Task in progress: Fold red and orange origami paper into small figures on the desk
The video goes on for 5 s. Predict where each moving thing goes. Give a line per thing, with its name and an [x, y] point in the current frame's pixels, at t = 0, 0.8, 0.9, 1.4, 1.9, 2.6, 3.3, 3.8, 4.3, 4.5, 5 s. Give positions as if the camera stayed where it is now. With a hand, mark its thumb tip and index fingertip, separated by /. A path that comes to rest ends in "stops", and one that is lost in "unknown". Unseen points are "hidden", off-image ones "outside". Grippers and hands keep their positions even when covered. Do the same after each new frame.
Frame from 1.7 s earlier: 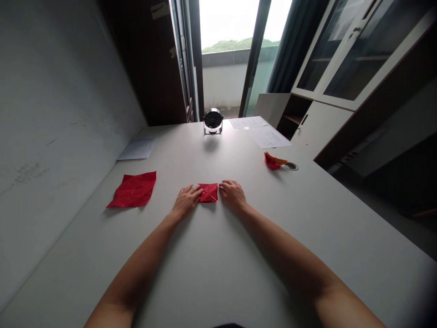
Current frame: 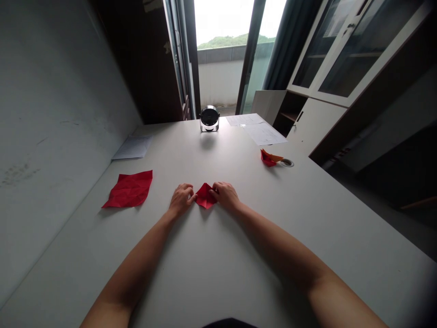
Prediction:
left hand: [196, 195]/[194, 198] [200, 196]/[206, 193] [200, 196]/[206, 194] [198, 196]/[206, 194] [202, 200]/[209, 195] [202, 200]/[207, 192] [202, 200]/[208, 192] [203, 200]/[206, 190] [201, 199]/[205, 197] [199, 198]/[203, 199] [194, 193]/[198, 193]
right hand: [211, 191]/[213, 191] [210, 192]/[210, 191] [210, 192]/[210, 190] [210, 193]/[207, 188] [213, 190]/[213, 187] [210, 193]/[213, 190] [218, 186]/[221, 185] [213, 189]/[208, 189] [213, 190]/[208, 190] [213, 190]/[207, 190] [213, 194]/[206, 192]

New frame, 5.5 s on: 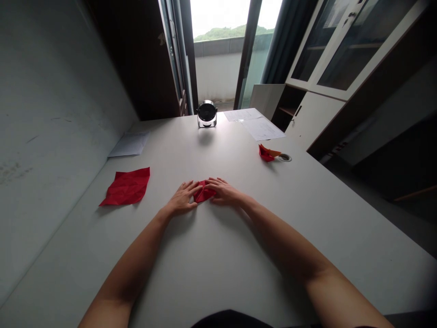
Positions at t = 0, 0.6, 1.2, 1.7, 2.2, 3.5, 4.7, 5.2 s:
left hand: [196, 203]/[203, 186] [197, 203]/[203, 186] [191, 185]/[195, 184] [193, 189]/[197, 187] [196, 189]/[198, 188] [199, 190]/[200, 190] [199, 189]/[201, 192] [200, 190]/[202, 193]
right hand: [213, 200]/[203, 188] [206, 193]/[201, 192] [212, 185]/[207, 184] [213, 183]/[208, 174] [207, 190]/[208, 191] [207, 188]/[210, 191] [208, 185]/[211, 190] [207, 186]/[210, 194]

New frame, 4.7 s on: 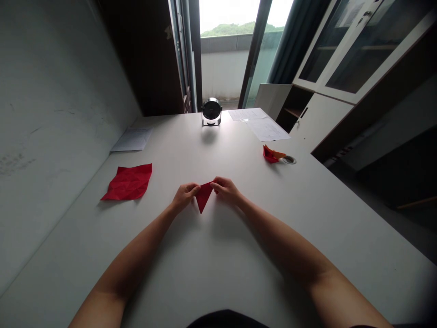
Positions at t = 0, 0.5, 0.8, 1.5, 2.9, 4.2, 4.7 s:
folded red origami paper: [203, 196] [206, 194] [207, 195] [203, 185] [206, 187] [211, 187] [210, 188]
left hand: [201, 187]/[203, 191] [203, 189]/[204, 191] [204, 191]/[204, 196] [199, 184]/[201, 185] [200, 186]/[204, 187] [206, 190]/[205, 178] [207, 194]/[205, 194]
right hand: [211, 184]/[214, 190] [210, 185]/[212, 193] [212, 181]/[215, 191] [207, 194]/[206, 197] [211, 186]/[210, 193] unknown

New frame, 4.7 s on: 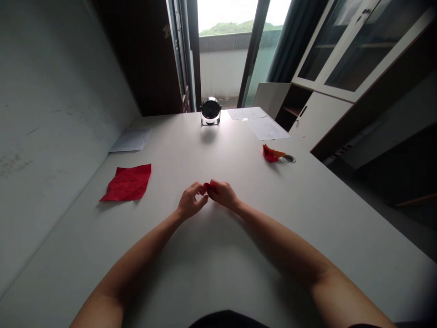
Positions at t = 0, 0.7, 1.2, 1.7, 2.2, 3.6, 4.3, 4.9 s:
folded red origami paper: [210, 189] [208, 191] [203, 192] [206, 190] [202, 186] [203, 196] [210, 188] [198, 186]
left hand: [207, 195]/[205, 194] [203, 190]/[205, 179] [199, 193]/[204, 179] [201, 192]/[206, 179] [198, 190]/[202, 183] [203, 188]/[203, 188] [200, 193]/[202, 185] [197, 185]/[198, 182]
right hand: [207, 189]/[214, 193] [211, 188]/[213, 189] [210, 192]/[211, 191] [211, 186]/[209, 184] [212, 185]/[208, 186] [206, 189]/[208, 191] [215, 178]/[214, 182] [208, 187]/[207, 188]

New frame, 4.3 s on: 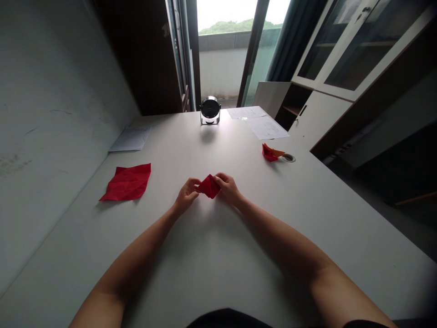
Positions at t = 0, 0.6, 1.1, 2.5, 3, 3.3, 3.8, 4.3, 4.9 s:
folded red origami paper: [209, 187] [198, 185] [198, 186] [206, 188] [205, 188] [203, 189] [205, 188] stops
left hand: [199, 193]/[201, 184] [196, 184]/[197, 182] [197, 189]/[202, 180] [203, 193]/[206, 177] [203, 191]/[204, 178] [198, 190]/[202, 176] [201, 193]/[204, 175] [206, 195]/[206, 177] [200, 189]/[203, 176]
right hand: [214, 177]/[214, 181] [207, 187]/[206, 187] [204, 194]/[204, 187] [207, 191]/[201, 183] [207, 192]/[200, 183] [206, 193]/[201, 190] [206, 191]/[205, 186] [209, 189]/[205, 181] [211, 185]/[208, 180]

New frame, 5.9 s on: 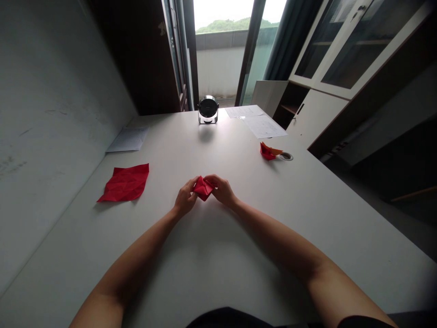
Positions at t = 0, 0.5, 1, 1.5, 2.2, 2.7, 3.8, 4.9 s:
left hand: [198, 189]/[202, 177] [199, 190]/[200, 177] [195, 184]/[188, 173] [193, 185]/[199, 183] [198, 187]/[200, 183] [199, 187]/[198, 180] [199, 186]/[201, 188] [199, 187]/[200, 190]
right hand: [209, 187]/[204, 181] [208, 187]/[203, 181] [206, 185]/[204, 180] [208, 184]/[205, 180] [207, 185]/[206, 183] [207, 182]/[206, 177] [203, 189]/[204, 191] [204, 186]/[207, 192]

